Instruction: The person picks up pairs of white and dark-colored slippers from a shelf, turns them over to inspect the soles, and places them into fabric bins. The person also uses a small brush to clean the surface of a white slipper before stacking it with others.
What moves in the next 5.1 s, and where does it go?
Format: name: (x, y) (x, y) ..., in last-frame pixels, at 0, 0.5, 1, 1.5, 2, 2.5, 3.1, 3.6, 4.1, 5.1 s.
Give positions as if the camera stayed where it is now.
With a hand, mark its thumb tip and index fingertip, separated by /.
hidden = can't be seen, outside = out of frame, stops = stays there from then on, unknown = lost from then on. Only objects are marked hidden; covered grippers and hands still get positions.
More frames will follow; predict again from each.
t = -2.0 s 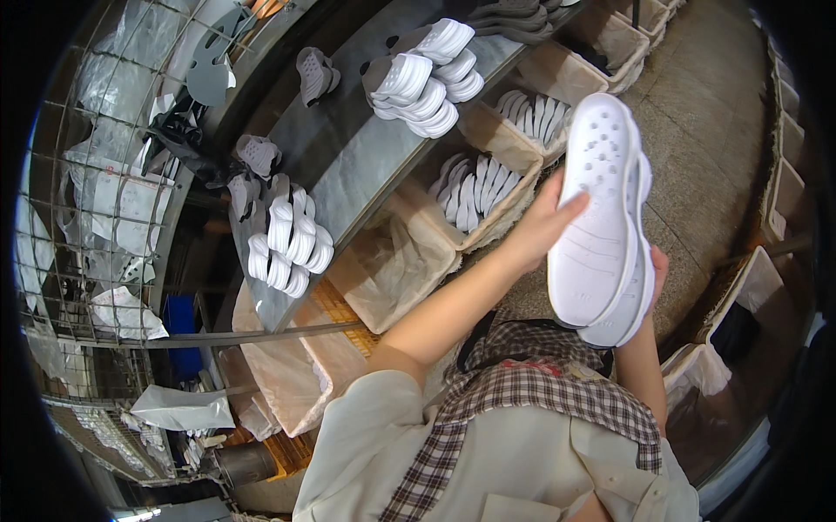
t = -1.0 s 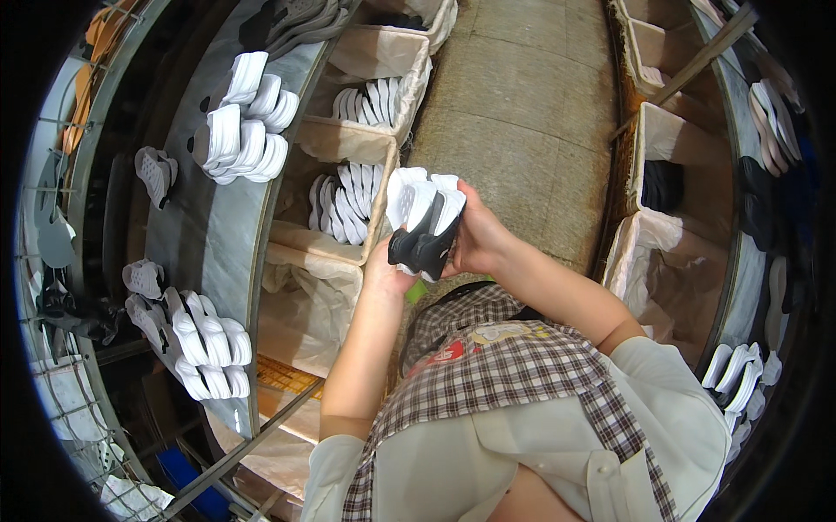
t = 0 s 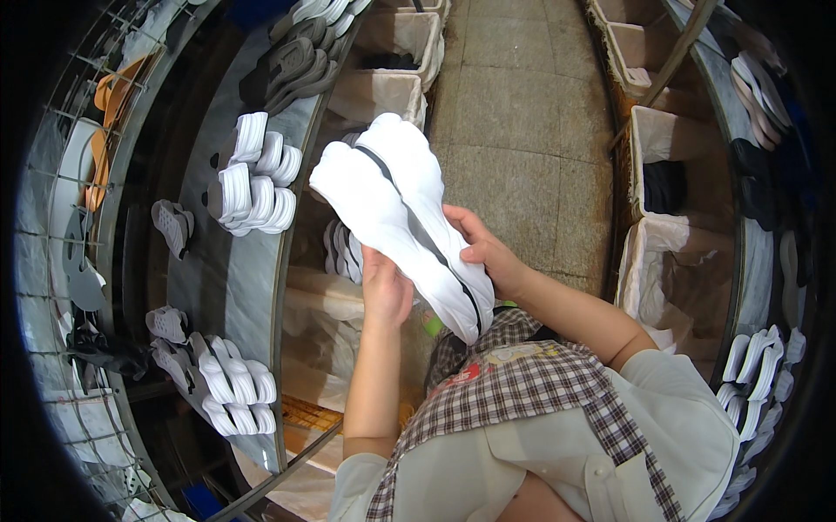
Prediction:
pair of white soles with black tread: (408, 222) (398, 222) (391, 215) (404, 241) (397, 234) (300, 270) (340, 278) (228, 311) (226, 131) (458, 300)
stack of white soles: (265, 147) (265, 147) (265, 147) (265, 147) (265, 147) (265, 147) (265, 147) (265, 147) (278, 154) (535, 305)
left hand: (396, 243)/(381, 213) (391, 240)/(385, 213) (390, 250)/(367, 221) (390, 245)/(366, 214) (391, 248)/(357, 215) (304, 275)/(330, 259) (320, 280)/(347, 246) (210, 308)/(223, 269) (207, 136)/(221, 133) (418, 265)/(403, 227)
right hand: (459, 249)/(436, 208) (454, 260)/(429, 208) (447, 280)/(433, 223) (458, 231)/(431, 220) (467, 279)/(437, 225) (520, 203)/(455, 196) (401, 285)/(373, 247) (322, 184)/(323, 173) (304, 138)/(297, 151) (477, 278)/(460, 287)

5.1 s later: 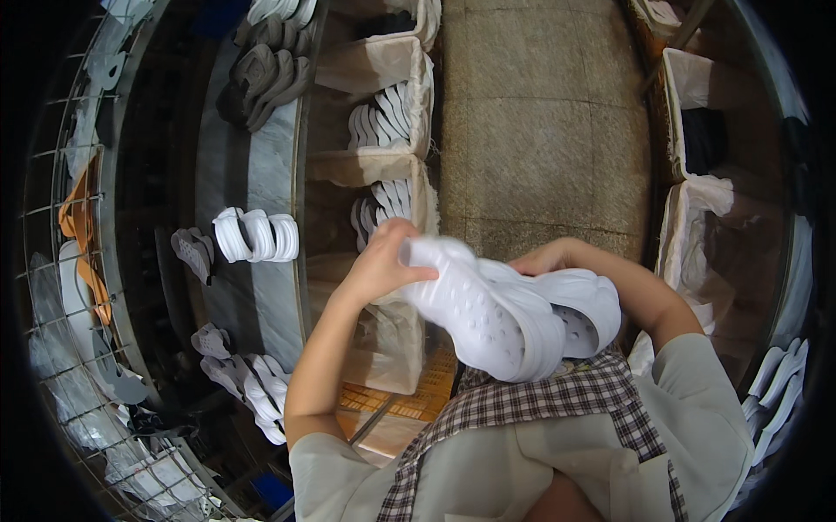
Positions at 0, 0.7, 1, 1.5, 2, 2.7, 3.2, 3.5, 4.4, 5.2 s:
pair of white soles with black tread: (481, 311) (486, 352) (366, 294) (319, 205) hidden hidden hidden hidden hidden hidden
stack of white soles: (562, 313) (537, 325) (418, 266) (336, 205) (348, 210) stops
pair of white soles with black tread: (193, 252) (193, 252) (193, 252) (193, 252) (193, 252) (193, 252) (193, 252) (193, 252) (197, 222) (435, 261)
left hand: (433, 283)/(412, 242) (450, 365)/(468, 329) (392, 323)/(391, 320) (329, 232)/(311, 226) (336, 213)/(326, 222) (392, 233)/(375, 221) (239, 303)/(208, 308) (201, 291)/(199, 305) (193, 253)/(202, 229) (411, 237)/(410, 210)
right hand: (501, 282)/(485, 285) (498, 320)/(505, 336) (460, 223)/(465, 218) (405, 210)/(404, 202) (411, 209)/(412, 203) (414, 224)/(412, 214) (537, 287)/(536, 278) (591, 258)/(594, 251) (504, 214)/(503, 197) (488, 235)/(445, 216)

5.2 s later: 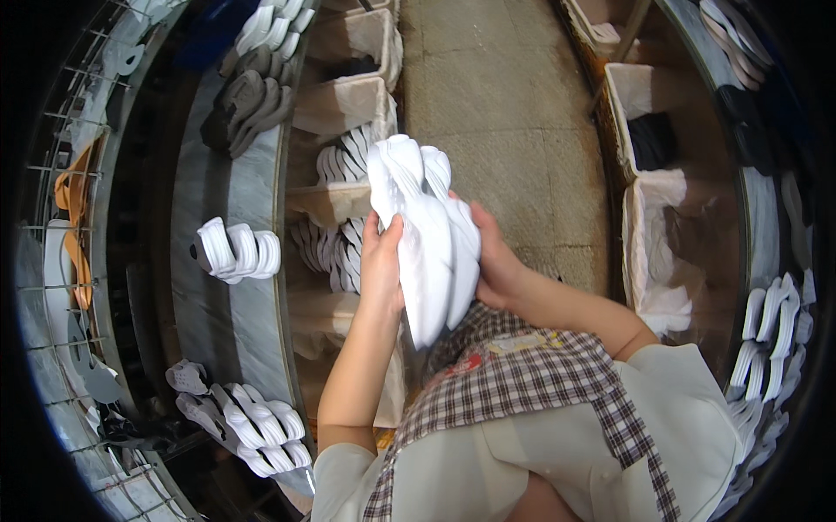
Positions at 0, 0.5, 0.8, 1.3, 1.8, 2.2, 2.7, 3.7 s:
pair of white soles with black tread: (425, 238) (431, 267) (424, 256) (375, 227) (359, 220) (359, 218) (386, 232) (379, 249)
left hand: (399, 224)/(394, 206) (417, 246)/(434, 232) (401, 243)/(399, 222) (377, 246)/(344, 206) (373, 245)/(365, 211) (371, 241)/(365, 209) (376, 241)/(379, 228) (375, 255)/(365, 236)
right hand: (471, 200)/(429, 201) (466, 217)/(436, 247) (452, 225)/(428, 227) (422, 277)/(414, 208) unknown

